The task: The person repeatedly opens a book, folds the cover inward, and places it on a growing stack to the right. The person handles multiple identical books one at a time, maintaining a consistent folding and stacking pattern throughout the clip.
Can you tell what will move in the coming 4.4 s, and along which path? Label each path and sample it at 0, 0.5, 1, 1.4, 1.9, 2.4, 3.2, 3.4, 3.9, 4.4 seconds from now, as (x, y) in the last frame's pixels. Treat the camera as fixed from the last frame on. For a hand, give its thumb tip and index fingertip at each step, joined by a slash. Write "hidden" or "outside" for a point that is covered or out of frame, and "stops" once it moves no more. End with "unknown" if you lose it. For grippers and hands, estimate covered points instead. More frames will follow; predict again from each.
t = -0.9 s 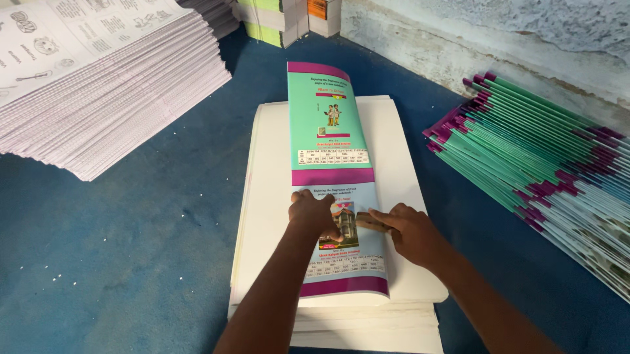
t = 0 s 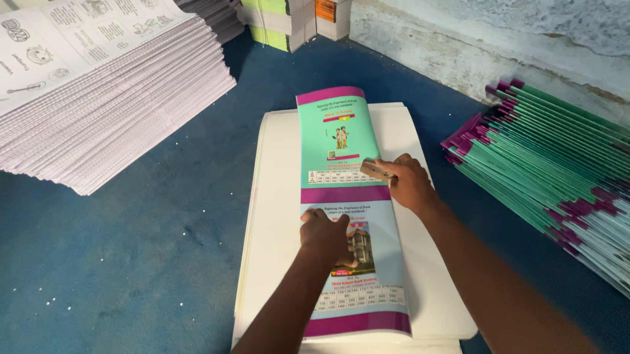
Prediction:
brown wooden creasing block: (380, 172) (376, 135) (373, 112) (370, 120) (375, 156) (384, 205) (401, 293) (407, 314) (416, 326) (484, 277)
right hand: (392, 177)/(375, 159) (381, 143)/(376, 122) (377, 121)/(377, 102) (375, 129)/(371, 110) (378, 165)/(372, 147) (391, 210)/(378, 190) (416, 296)/(393, 280) (424, 312)/(401, 301) (430, 327)/(407, 307) (482, 274)/(478, 250)

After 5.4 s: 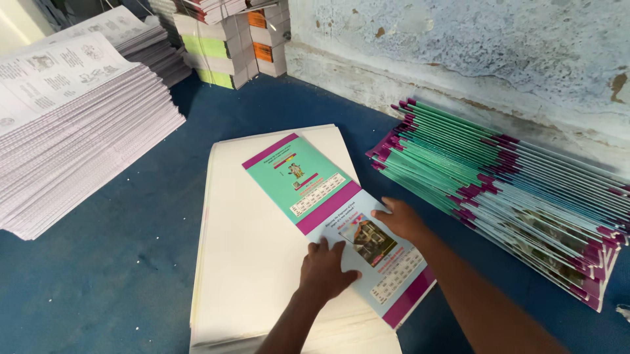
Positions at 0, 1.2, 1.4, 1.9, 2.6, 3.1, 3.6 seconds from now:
green, blue and purple book cover: (330, 208) (519, 79) (518, 117) (508, 135) stops
left hand: (357, 280)/(341, 246) (352, 281)/(330, 227) (352, 282)/(332, 228) (354, 279)/(337, 227) (320, 272)/(303, 237) (236, 294)/(204, 275) (237, 302)/(200, 284)
right hand: (366, 210)/(380, 191) (564, 84)/(555, 75) (557, 118)/(547, 111) (533, 145)/(543, 113) (450, 174)/(464, 149) (380, 241)/(392, 231) (373, 262)/(389, 246)

